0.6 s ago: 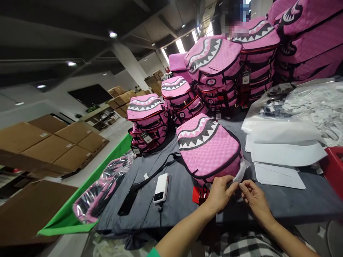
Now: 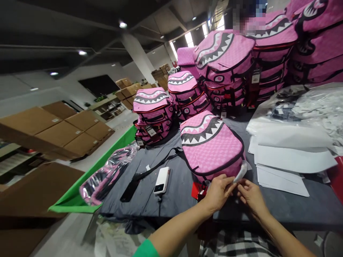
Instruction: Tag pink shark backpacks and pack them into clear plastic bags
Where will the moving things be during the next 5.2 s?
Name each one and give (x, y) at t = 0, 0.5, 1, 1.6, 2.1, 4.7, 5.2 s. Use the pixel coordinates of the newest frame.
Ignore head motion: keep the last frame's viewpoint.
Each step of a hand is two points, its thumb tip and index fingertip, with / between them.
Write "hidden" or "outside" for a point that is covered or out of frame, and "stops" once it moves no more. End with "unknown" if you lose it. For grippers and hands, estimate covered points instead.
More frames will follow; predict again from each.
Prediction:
white protective handle wrap: (241, 173) (235, 175) (239, 172) (234, 181) (226, 192) (177, 212) (177, 212)
black and red hang tags: (197, 191) (197, 191) (197, 191) (197, 191) (197, 191) (197, 191) (248, 214)
left hand: (235, 184)/(239, 185) (235, 184)/(233, 169) (231, 195)/(240, 185) (244, 187)/(238, 189) (238, 201)/(231, 201) (190, 153)/(186, 152) (224, 182)/(231, 186)
right hand: (232, 181)/(235, 182) (239, 185)/(243, 193) (250, 186)/(247, 182) (238, 169)/(245, 172) (238, 181)/(240, 178) (227, 164)/(228, 160) (178, 171)/(168, 157)

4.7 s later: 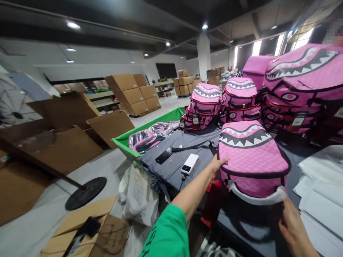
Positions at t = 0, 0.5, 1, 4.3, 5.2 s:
pink shark backpack: (252, 158) (258, 168) hidden (239, 162) (239, 162)
black and red hang tags: (213, 196) outside hidden (266, 255) (275, 251)
left hand: (232, 157)/(224, 153) (257, 204)/(265, 213) unknown
right hand: (268, 188)/(268, 185) (228, 165)/(223, 149) (278, 244)/(269, 222) (252, 215)/(257, 227) (250, 206)/(257, 214)

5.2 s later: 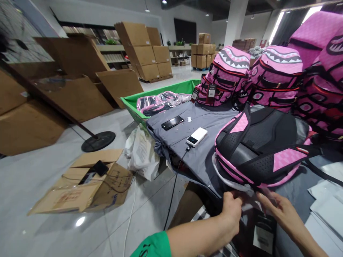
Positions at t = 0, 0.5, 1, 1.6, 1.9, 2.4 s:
black and red hang tags: (264, 236) (254, 230) (250, 229) (254, 232) (254, 235) (254, 237)
right hand: (260, 194)/(261, 203) (261, 192)/(262, 191) (257, 208)/(252, 200) (260, 199)/(264, 193) (259, 194)/(258, 197) (256, 203)/(253, 198)

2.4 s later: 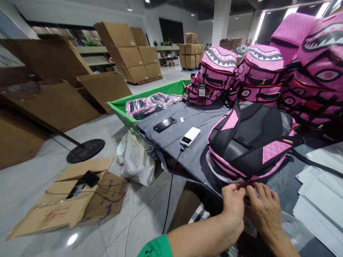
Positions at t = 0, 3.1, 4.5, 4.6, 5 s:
black and red hang tags: (249, 225) (263, 233) (256, 227) stops
small clear plastic sleeve: (247, 194) (280, 230) (252, 203) stops
left hand: (252, 187)/(248, 186) (261, 194)/(250, 192) (254, 184)/(245, 182) stops

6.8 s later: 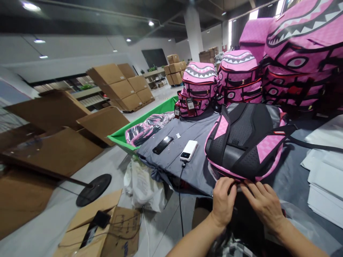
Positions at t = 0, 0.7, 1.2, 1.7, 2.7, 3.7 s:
pink shark backpack: (245, 143) (257, 162) (271, 169) (262, 140) (250, 136) (257, 147)
left hand: (232, 187)/(238, 185) (268, 232)/(270, 239) (251, 209)/(246, 213) (229, 116)/(220, 114) (208, 123)/(209, 126) (251, 112)/(246, 114)
right hand: (250, 191)/(241, 186) (291, 235)/(271, 228) unknown

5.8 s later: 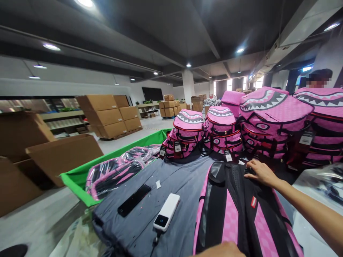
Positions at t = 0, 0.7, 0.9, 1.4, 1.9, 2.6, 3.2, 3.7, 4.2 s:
pink shark backpack: (241, 211) (237, 211) (238, 224) (247, 241) (244, 219) (244, 229) (245, 228) (245, 237) (247, 244)
left hand: outside (229, 179)/(224, 168) (228, 190)/(224, 177) (230, 191)/(223, 183) (247, 198)/(236, 186) outside (240, 229)/(245, 217) (239, 246)/(235, 210) outside/(236, 219)
right hand: (242, 173)/(246, 168) (242, 181)/(244, 172) (244, 190)/(244, 179) (243, 188)/(242, 187) (240, 179)/(241, 179) (238, 205)/(236, 197) outside outside (239, 203)/(238, 190)

